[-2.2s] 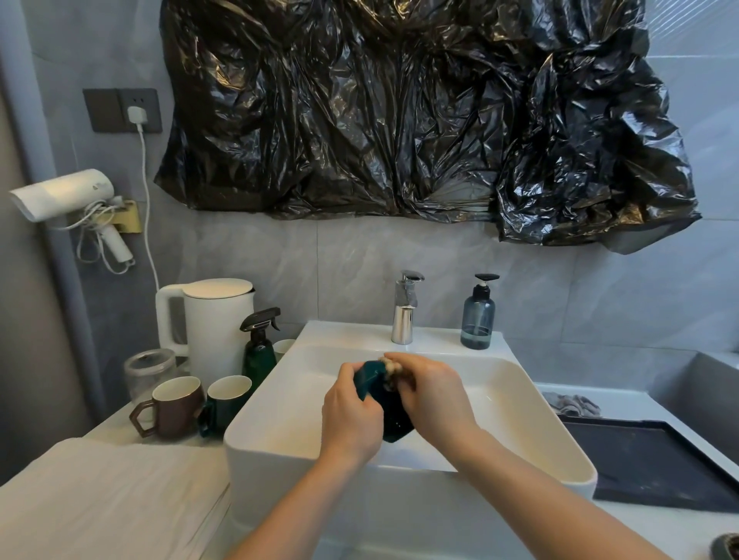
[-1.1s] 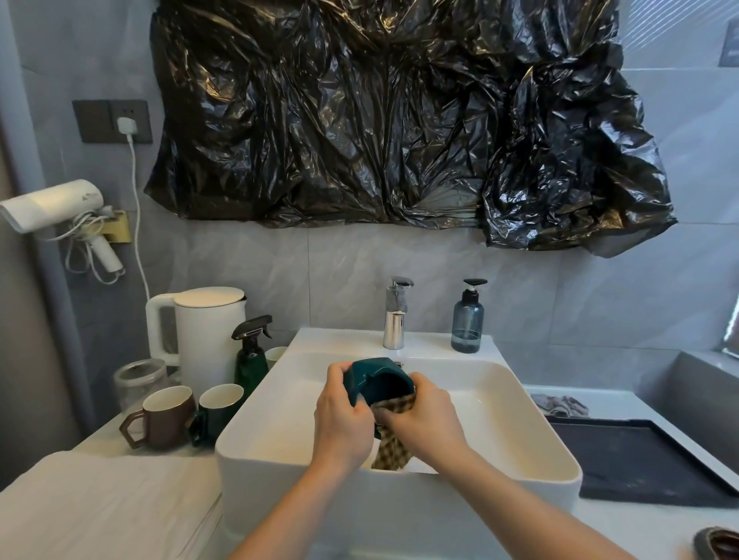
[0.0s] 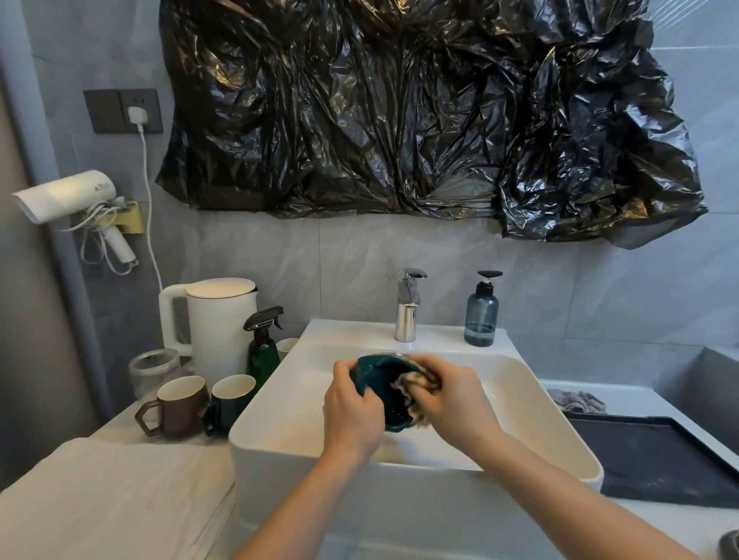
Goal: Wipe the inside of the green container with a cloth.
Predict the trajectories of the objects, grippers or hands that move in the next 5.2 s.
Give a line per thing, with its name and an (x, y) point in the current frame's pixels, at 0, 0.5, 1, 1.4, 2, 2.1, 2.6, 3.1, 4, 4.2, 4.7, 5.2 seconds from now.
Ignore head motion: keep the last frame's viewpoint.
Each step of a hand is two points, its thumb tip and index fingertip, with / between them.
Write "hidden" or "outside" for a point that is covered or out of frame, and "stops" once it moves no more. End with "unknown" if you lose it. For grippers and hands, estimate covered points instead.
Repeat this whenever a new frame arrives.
dark green faceted container: (386, 390) (384, 389) (409, 406) (387, 388) (390, 390) (397, 393) (404, 400) (404, 401) (397, 383) (414, 399) (397, 394) (388, 386)
yellow checkered cloth: (416, 393) (413, 383) (424, 377) (414, 428) (414, 408) (424, 396) (429, 412) (415, 368) (418, 424) (434, 408) (425, 423) (416, 423)
left hand: (363, 385)/(366, 368) (363, 387)/(368, 365) (401, 395)/(397, 376) (369, 383)/(370, 370) (372, 375)/(375, 370) (379, 378)/(379, 375) (396, 365)/(388, 374) (394, 366)/(387, 376) (388, 360)/(378, 366) (407, 379)/(395, 376) (382, 363)/(379, 371) (367, 359)/(367, 366)
right hand: (412, 384)/(399, 361) (411, 384)/(396, 374) (422, 381)/(408, 363) (409, 400)/(405, 411) (415, 391)/(404, 368) (419, 378)/(409, 367) (423, 383)/(415, 374) (413, 374)/(396, 372) (422, 392)/(414, 407) (434, 379)/(418, 373) (423, 391)/(408, 391) (427, 390)/(402, 378)

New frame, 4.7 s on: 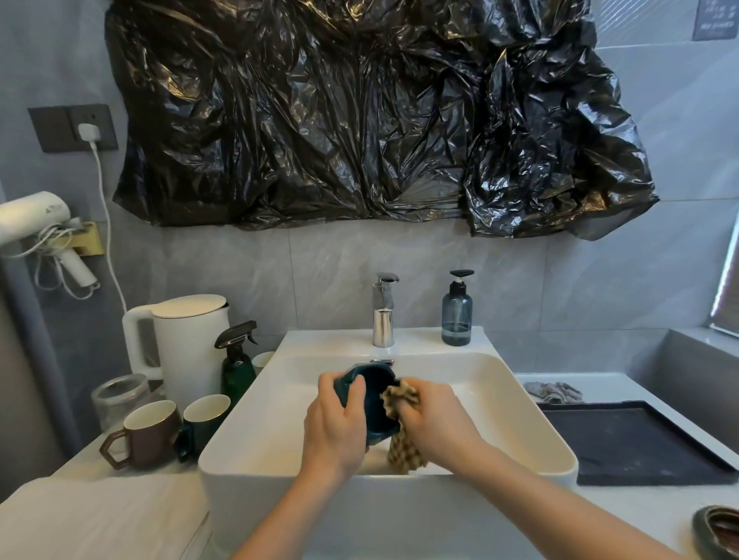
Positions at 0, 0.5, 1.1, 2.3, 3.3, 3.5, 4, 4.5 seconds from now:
dark green faceted container: (372, 402) (363, 395) (357, 399) (372, 392) (357, 392) (360, 388) (385, 398) (373, 393)
yellow checkered cloth: (402, 430) (392, 431) (374, 377) (396, 374) (373, 376) (385, 384) (401, 373) (396, 395)
left hand: (355, 371)/(353, 380) (339, 368)/(341, 376) (342, 367)/(343, 387) (368, 365)/(363, 374) (342, 360)/(349, 372) (341, 359)/(349, 369) (371, 373)/(372, 369) (360, 366)/(364, 369)
right hand: (399, 397)/(383, 398) (402, 396)/(376, 386) (374, 371)/(368, 359) (392, 412)/(367, 401) (370, 411)/(351, 419) (398, 416)/(390, 432) (409, 352)/(387, 350) (400, 371)/(383, 356)

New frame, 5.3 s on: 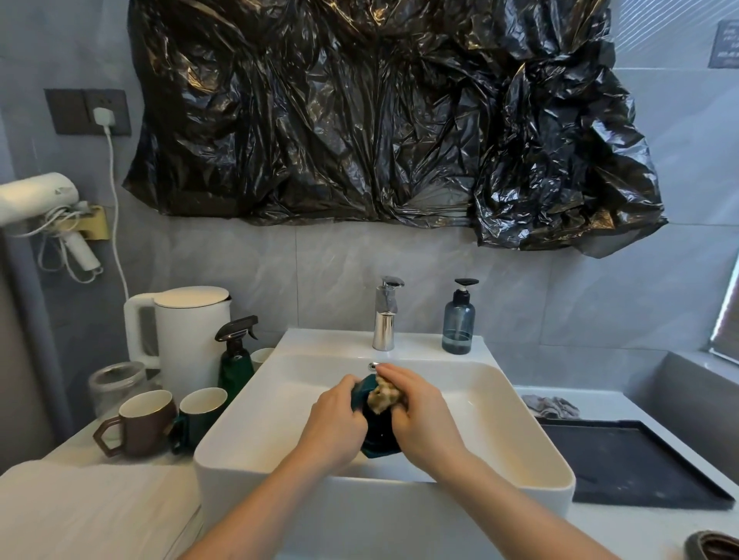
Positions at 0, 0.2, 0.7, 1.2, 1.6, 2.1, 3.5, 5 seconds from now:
dark green faceted container: (378, 419) (364, 398) (362, 392) (385, 435) (375, 406) (373, 402) (379, 399) (375, 404)
yellow checkered cloth: (385, 395) (385, 426) (384, 424) (392, 394) (398, 409) (390, 394) (383, 364) (393, 377)
left hand: (356, 402)/(367, 392) (343, 390)/(350, 381) (339, 383)/(347, 377) (388, 392)/(385, 391) (364, 370)/(361, 367) (361, 370)/(361, 362) (362, 380)/(366, 367) (353, 395)/(365, 414)
right hand: (405, 408)/(377, 368) (392, 405)/(375, 387) (388, 396)/(374, 391) (403, 403)/(374, 382) (395, 396)/(387, 390) (394, 379)/(379, 369) (399, 369)/(383, 347) (404, 365)/(380, 376)

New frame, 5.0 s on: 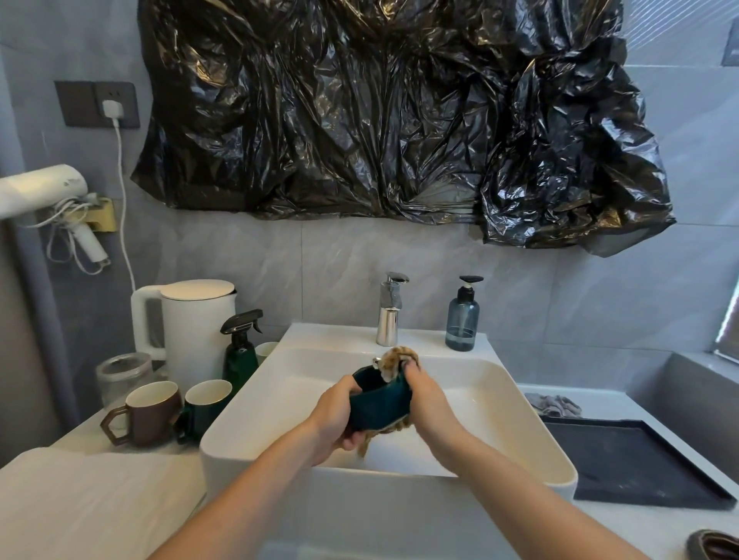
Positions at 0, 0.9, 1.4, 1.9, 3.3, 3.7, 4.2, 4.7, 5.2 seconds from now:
dark green faceted container: (379, 398) (391, 421) (395, 422) (385, 397) (391, 406) (370, 379) (368, 386) (386, 413) (383, 407)
yellow checkered cloth: (397, 372) (398, 391) (403, 394) (408, 406) (413, 415) (390, 433) (404, 390) (421, 393) (415, 431)
left hand: (356, 389)/(368, 408) (381, 384)/(381, 379) (391, 397)/(390, 381) (388, 383)/(375, 376) (388, 384)/(385, 381) (356, 365)/(356, 369) (346, 373)/(365, 388) (365, 388)/(376, 409) (366, 375)/(374, 382)
right hand: (407, 360)/(383, 370) (405, 391)/(387, 375) (406, 391)/(388, 377) (409, 397)/(399, 366) (412, 389)/(402, 379) (390, 395)/(390, 428) (384, 389)/(371, 385) (408, 377)/(389, 392) (407, 381)/(399, 396)

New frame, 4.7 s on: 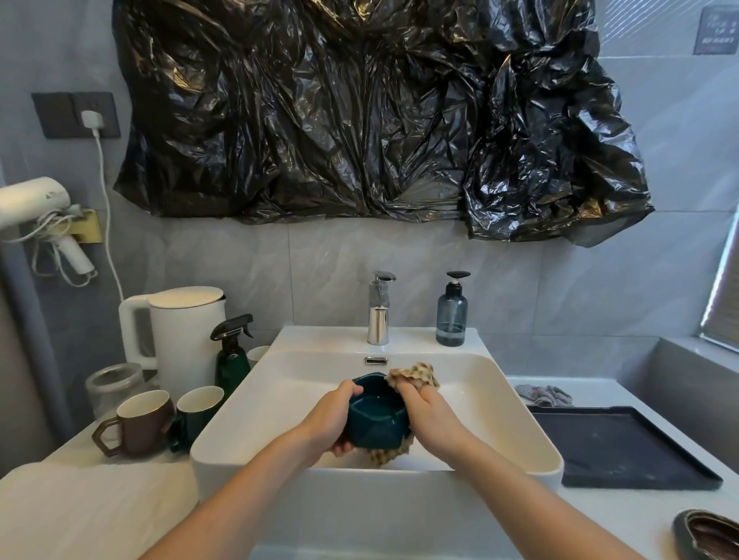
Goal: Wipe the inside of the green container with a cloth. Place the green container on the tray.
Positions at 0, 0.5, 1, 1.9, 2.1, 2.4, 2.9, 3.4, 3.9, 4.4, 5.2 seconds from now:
dark green faceted container: (376, 411) (373, 406) (341, 375) (326, 350) (305, 374) (316, 378) (330, 379) (552, 377) (586, 429) (592, 438) (592, 435)
yellow checkered cloth: (411, 390) (407, 428) (408, 413) (389, 388) (352, 342) (341, 322) (323, 341) stops
left hand: (354, 387)/(367, 408) (355, 375)/(364, 382) (321, 359)/(318, 359) (304, 343)/(315, 347) (280, 363)/(294, 370) (286, 363)/(299, 365) (301, 364)/(316, 372) (449, 411)/(431, 407) (443, 422)/(436, 438) (434, 426)/(431, 442) (436, 426)/(434, 445)
right hand: (396, 375)/(378, 391) (396, 378)/(389, 394) (391, 387)/(407, 384) (383, 350)/(380, 348) (356, 318)/(352, 318) (339, 302)/(344, 304) (344, 333)/(334, 352) (586, 369)/(569, 377) (614, 419)/(609, 425) (616, 431)/(614, 428) outside/(733, 533)

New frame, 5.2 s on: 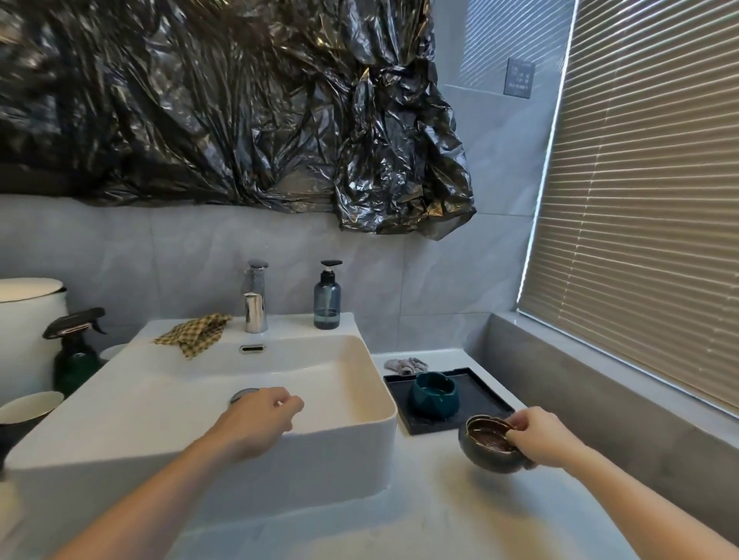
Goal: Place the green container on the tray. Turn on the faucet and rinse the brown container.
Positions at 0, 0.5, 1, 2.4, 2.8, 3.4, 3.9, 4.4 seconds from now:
round brown container: (494, 443) (336, 353) (263, 343) (254, 354) (255, 357) (256, 367) stops
left hand: (296, 397)/(295, 414) (277, 330)/(286, 358) (242, 321)/(255, 337) (224, 337)/(226, 354) (221, 363)/(227, 354) (230, 348)/(225, 375) stops
right hand: (518, 435)/(505, 441) (356, 339)/(345, 344) (281, 306)/(287, 310) (276, 332)/(280, 339) (273, 343)/(267, 360) (274, 351)/(271, 369) stops

